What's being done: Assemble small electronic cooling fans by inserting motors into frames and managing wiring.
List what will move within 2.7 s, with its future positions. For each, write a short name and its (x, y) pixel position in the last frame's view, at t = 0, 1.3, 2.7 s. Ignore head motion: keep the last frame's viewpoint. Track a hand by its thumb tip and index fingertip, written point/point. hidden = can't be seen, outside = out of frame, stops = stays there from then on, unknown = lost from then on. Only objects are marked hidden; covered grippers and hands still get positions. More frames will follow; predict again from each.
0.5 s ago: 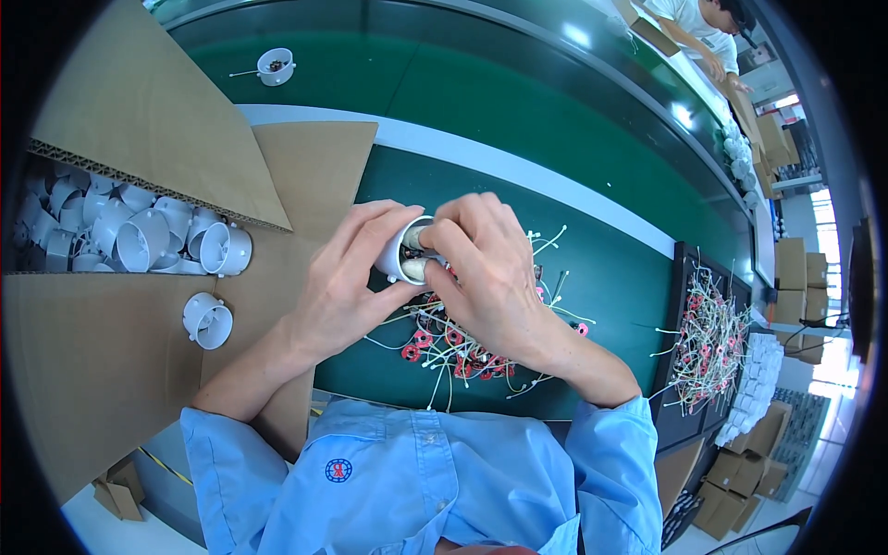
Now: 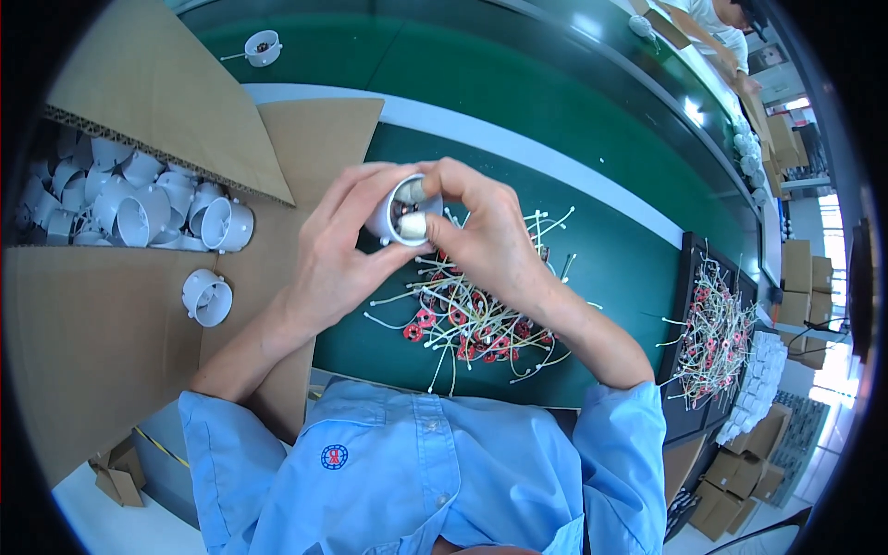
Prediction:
white round fan frame with motor: (405, 210) (430, 87) (430, 87)
white round fan frame: (207, 297) (288, 257) (364, 241)
small fan motor with white wire: hidden (475, 197) (445, 252)
left hand: (417, 243)/(414, 171) (304, 272)/(284, 209) (379, 278)/(384, 194)
right hand: (425, 224)/(423, 197) (478, 198)/(462, 184) (463, 260)/(430, 237)

